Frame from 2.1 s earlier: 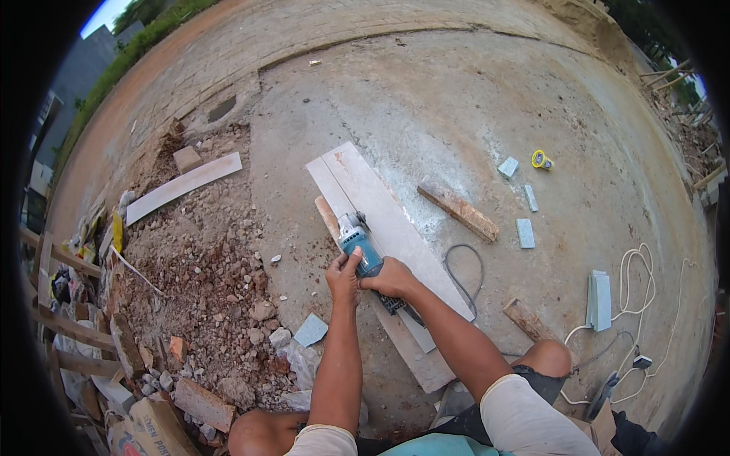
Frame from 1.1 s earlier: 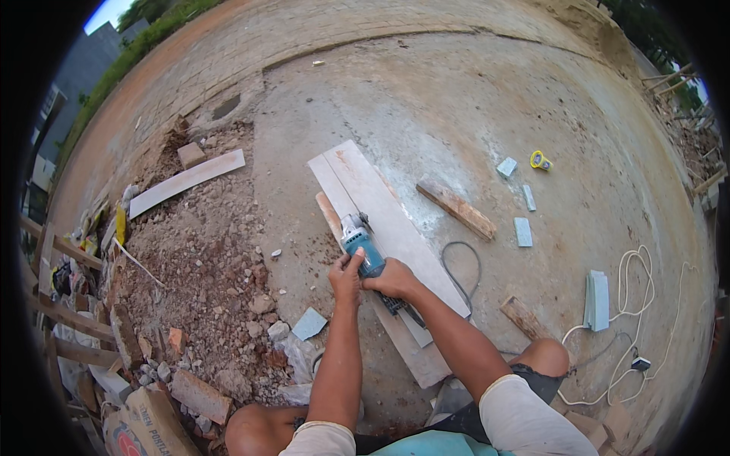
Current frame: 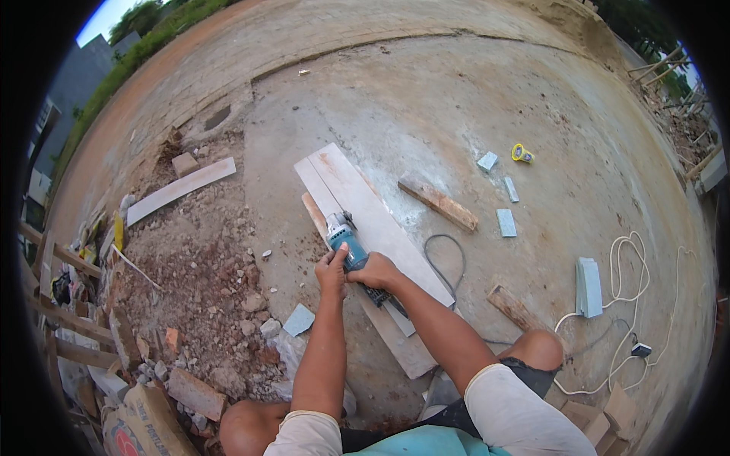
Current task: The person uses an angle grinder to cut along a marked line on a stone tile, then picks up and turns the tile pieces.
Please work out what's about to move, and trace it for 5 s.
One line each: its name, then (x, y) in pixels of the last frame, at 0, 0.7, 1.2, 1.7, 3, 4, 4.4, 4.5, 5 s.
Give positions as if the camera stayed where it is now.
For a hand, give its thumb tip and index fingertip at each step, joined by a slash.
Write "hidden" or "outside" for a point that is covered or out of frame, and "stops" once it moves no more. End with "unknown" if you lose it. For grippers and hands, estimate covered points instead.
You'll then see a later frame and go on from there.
teal angle grinder: (349, 250) (356, 253) (353, 256) (356, 256) (359, 262) (363, 266) stops
left hand: (344, 246)/(342, 250) (349, 253)/(348, 256) (355, 255)/(353, 259) (357, 255)/(357, 258) (361, 263)/(361, 264) (364, 266)/(364, 267) stops
right hand: (351, 280)/(371, 272) (354, 284)/(371, 277) (355, 283)/(371, 277) (355, 284)/(374, 277) (360, 293)/(380, 285) (363, 297)/(383, 288) stops

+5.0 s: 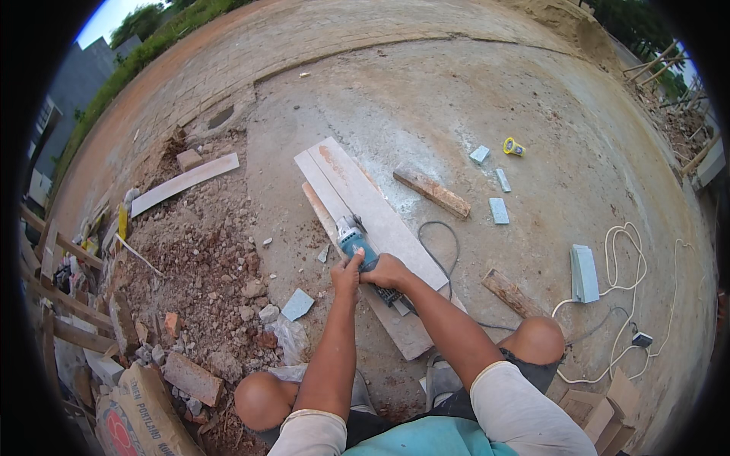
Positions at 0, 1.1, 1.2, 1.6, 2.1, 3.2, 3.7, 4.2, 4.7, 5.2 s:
teal angle grinder: (359, 251) (363, 256) (363, 256) (364, 257) (368, 261) (369, 264) (370, 265) stops
left hand: (360, 251)/(361, 255) (364, 257)/(365, 260) (365, 256)/(365, 260) (366, 259)/(366, 262) (370, 262)/(369, 265) (371, 265)/(372, 268) (372, 266)/(372, 268) (374, 268)/(374, 271) stops
right hand: (360, 281)/(380, 274) (364, 286)/(384, 279) (364, 286)/(384, 279) (366, 288)/(386, 281) (369, 292)/(388, 284) (371, 296)/(391, 288) (371, 297)/(391, 288) stops

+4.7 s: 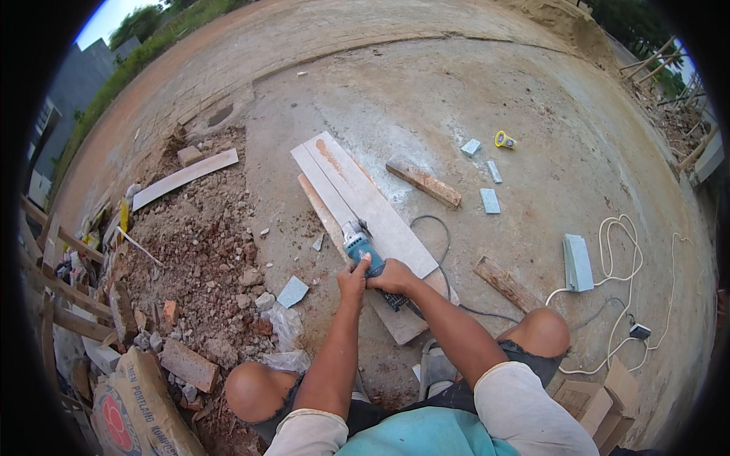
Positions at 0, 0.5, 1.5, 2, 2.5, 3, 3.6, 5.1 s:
teal angle grinder: (365, 255) (365, 256) (367, 260) (369, 262) (370, 264) (370, 265) (381, 235) (509, 179)
wide stone tile piece: (368, 203) (368, 203) (368, 203) (368, 203) (368, 203) (368, 203) (368, 203) (351, 181)
left hand: (367, 257)/(366, 259) (367, 256)/(367, 260) (369, 261)/(369, 265) (371, 262)/(371, 265) (372, 265)/(372, 269) (373, 265)/(373, 269) (357, 240)/(363, 246) (437, 255)/(425, 230)
right hand: (366, 287)/(387, 276) (366, 286)/(384, 279) (369, 292)/(388, 283) (370, 292)/(388, 283) (371, 296)/(392, 284) (371, 295)/(391, 286) (378, 268)/(391, 258) (503, 197)/(505, 202)

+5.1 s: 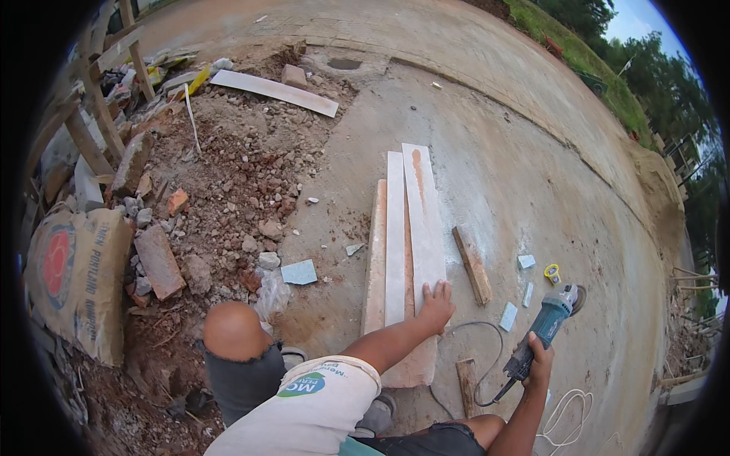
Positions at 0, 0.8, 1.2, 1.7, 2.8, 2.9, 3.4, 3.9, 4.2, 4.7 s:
teal angle grinder: (546, 325) (545, 325) (541, 317) (527, 294) (523, 299) (523, 299) (520, 297) (521, 295) (526, 298) (528, 307)
wide stone tile piece: (424, 222) (428, 159) (312, 130) (259, 153) (279, 182) stops
narrow stone tile strip: (395, 234) (395, 234) (395, 234) (395, 234) (392, 251) (389, 252) (380, 252) (375, 250) (437, 264) (421, 282)
left hand: (441, 332)/(447, 305) (436, 128)/(416, 130) (226, 112)/(229, 124) (193, 189)/(190, 198) (387, 278)/(368, 262) (382, 276)/(369, 265) (374, 285)/(365, 274) (358, 288)/(356, 272) (386, 282)/(396, 274) (374, 279)/(379, 271)
right hand: (532, 335)/(529, 338) (533, 330)/(527, 336) (528, 324)/(524, 327) (511, 301)/(509, 307) (508, 309)/(506, 312) (507, 308)/(505, 312) (505, 304)/(503, 308) (507, 306)/(503, 309) (515, 309)/(507, 312) (518, 323)/(505, 324)

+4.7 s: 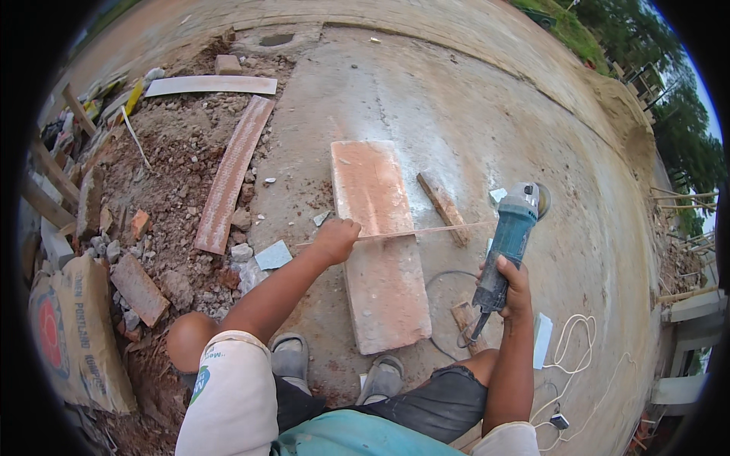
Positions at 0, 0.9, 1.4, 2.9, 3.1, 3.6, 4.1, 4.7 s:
teal angle grinder: (510, 239) (460, 264) (421, 276) (323, 276) (323, 276) (332, 279) (360, 276) (395, 274)
narrow stone tile strip: (395, 235) (387, 236) (377, 231) (357, 229) (359, 229) (362, 228) (374, 228) (384, 228)
left hand: (348, 243)/(351, 234) (330, 244)/(326, 240) (321, 246)/(318, 236) (318, 243)/(321, 234) (318, 242)/(321, 234) (318, 242)/(317, 235) (318, 244)/(313, 238) (315, 245)/(310, 240)
right hand: (503, 258)/(490, 261) (462, 285)/(439, 279) (430, 297)/(402, 286) (339, 297)/(313, 294) (338, 297)/(312, 294) (345, 297)/(320, 294) (375, 295)/(345, 290) (410, 291)/(377, 284)

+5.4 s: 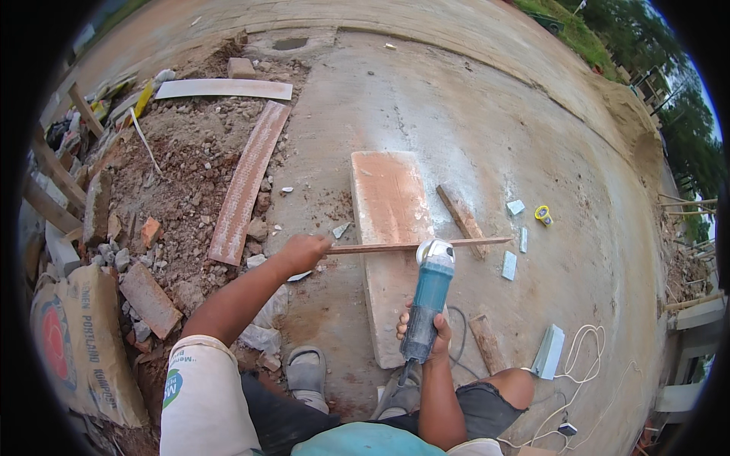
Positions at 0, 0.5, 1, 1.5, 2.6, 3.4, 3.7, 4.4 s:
teal angle grinder: (430, 294) (377, 303) (370, 302) (388, 300) (391, 301) (383, 301) (405, 295) (414, 292)
narrow stone tile strip: (408, 246) (385, 250) (389, 249) (390, 249) (389, 249) (390, 249) (390, 249) (374, 251)
left hand: (322, 255)/(321, 251) (295, 265)/(292, 261) (295, 266)/(291, 261) (295, 267)/(288, 261) (294, 267)/(289, 262) (294, 266)/(288, 262) (291, 267)/(285, 263) (264, 269)/(260, 266)
right hand: (444, 316)/(409, 304) (392, 328)/(360, 320) (383, 327)/(355, 320) (402, 324)/(370, 316) (408, 323)/(373, 317) (398, 325)/(367, 317) (420, 318)/(386, 309) (430, 315)/(395, 306)

